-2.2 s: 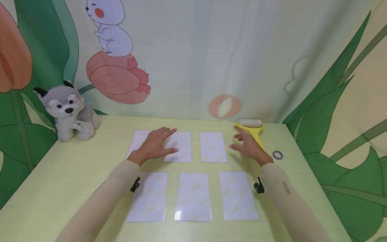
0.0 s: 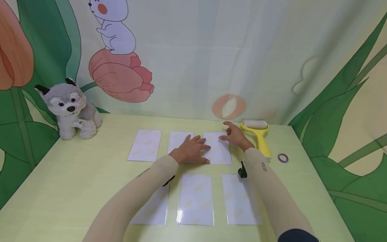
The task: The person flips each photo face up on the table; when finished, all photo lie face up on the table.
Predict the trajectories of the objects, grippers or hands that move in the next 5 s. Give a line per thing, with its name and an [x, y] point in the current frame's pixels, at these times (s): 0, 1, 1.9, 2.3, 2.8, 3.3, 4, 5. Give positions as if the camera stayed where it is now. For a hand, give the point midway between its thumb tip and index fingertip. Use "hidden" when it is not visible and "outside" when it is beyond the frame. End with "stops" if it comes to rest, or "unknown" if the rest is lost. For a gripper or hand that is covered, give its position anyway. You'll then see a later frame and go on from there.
white-backed dark portrait photo: [217, 148] [218, 146] [220, 133] [219, 132] [216, 136] [215, 133] [215, 128] [215, 127]
left hand: [209, 152] [210, 152] [218, 142] [213, 135] [210, 133] [208, 130] [205, 126] [204, 126]
right hand: [219, 129] [223, 132] [225, 121] [227, 117] [224, 116] [222, 114] [224, 120] [224, 124]

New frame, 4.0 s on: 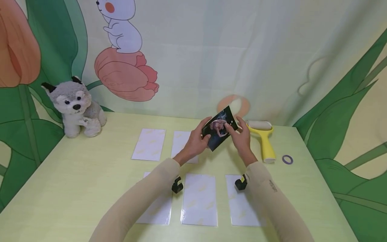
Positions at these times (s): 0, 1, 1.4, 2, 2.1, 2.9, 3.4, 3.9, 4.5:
white-backed dark portrait photo: [220, 128] [219, 127] [220, 130] [221, 136] [221, 137] [224, 147] [227, 149] [226, 150] [228, 144]
left hand: [209, 126] [208, 126] [209, 129] [211, 133] [211, 134] [214, 145] [216, 148] [216, 151] [194, 141]
right hand: [229, 120] [228, 125] [231, 126] [231, 128] [231, 128] [231, 134] [231, 138] [232, 138] [219, 132]

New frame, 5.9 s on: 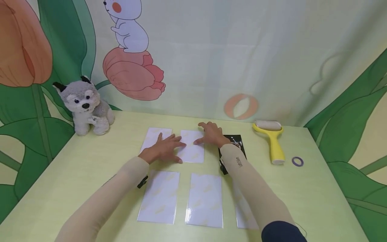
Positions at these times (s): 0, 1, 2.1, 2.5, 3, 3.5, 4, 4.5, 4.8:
white-backed waterfall photo: [192, 146] [193, 143] [196, 129] [191, 136] [192, 136] [192, 136] [191, 129] [190, 124] [190, 125]
right hand: [196, 132] [196, 128] [201, 118] [201, 117] [200, 118] [200, 117] [201, 116] [201, 121] [201, 121]

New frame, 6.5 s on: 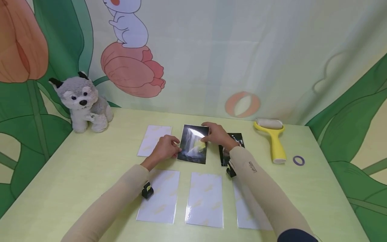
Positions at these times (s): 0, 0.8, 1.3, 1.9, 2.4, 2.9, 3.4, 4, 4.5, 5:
white-backed red dress photo: [154, 141] [154, 141] [154, 141] [154, 141] [156, 141] [156, 140] [159, 134] [161, 126] stops
left hand: [182, 145] [182, 147] [162, 134] [154, 145] [154, 145] [155, 144] [158, 141] [161, 130] [158, 123] [158, 122]
right hand: [201, 131] [202, 132] [192, 123] [170, 128] [165, 126] [168, 121] [170, 120] [174, 113] [175, 110] [173, 110]

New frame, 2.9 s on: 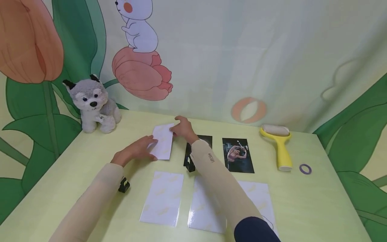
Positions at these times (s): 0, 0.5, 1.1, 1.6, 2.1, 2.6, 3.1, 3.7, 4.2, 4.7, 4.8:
white-backed red dress photo: [162, 142] [166, 137] [168, 129] [168, 129] [168, 130] [166, 126] [161, 121] [161, 120] [162, 123] [161, 132] [161, 135]
left hand: [160, 147] [164, 143] [167, 133] [165, 126] [164, 125] [161, 122] [154, 117] [154, 117] [152, 121] [151, 132] [151, 134]
right hand: [174, 124] [176, 123] [181, 116] [181, 113] [180, 113] [179, 114] [179, 118] [178, 118] [180, 117] [179, 122] [179, 125]

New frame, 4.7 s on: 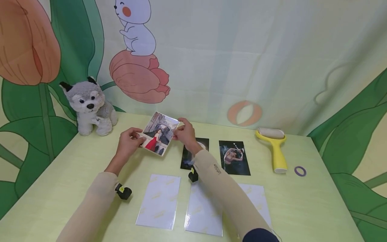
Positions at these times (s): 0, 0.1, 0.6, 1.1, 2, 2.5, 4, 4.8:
white-backed red dress photo: [158, 134] [158, 137] [158, 146] stops
left hand: [148, 134] [148, 136] [148, 148] [149, 150] [157, 141] [190, 151] [234, 223] unknown
right hand: [176, 124] [176, 127] [174, 134] [174, 134] [184, 116] [215, 126] [252, 181] [251, 180]

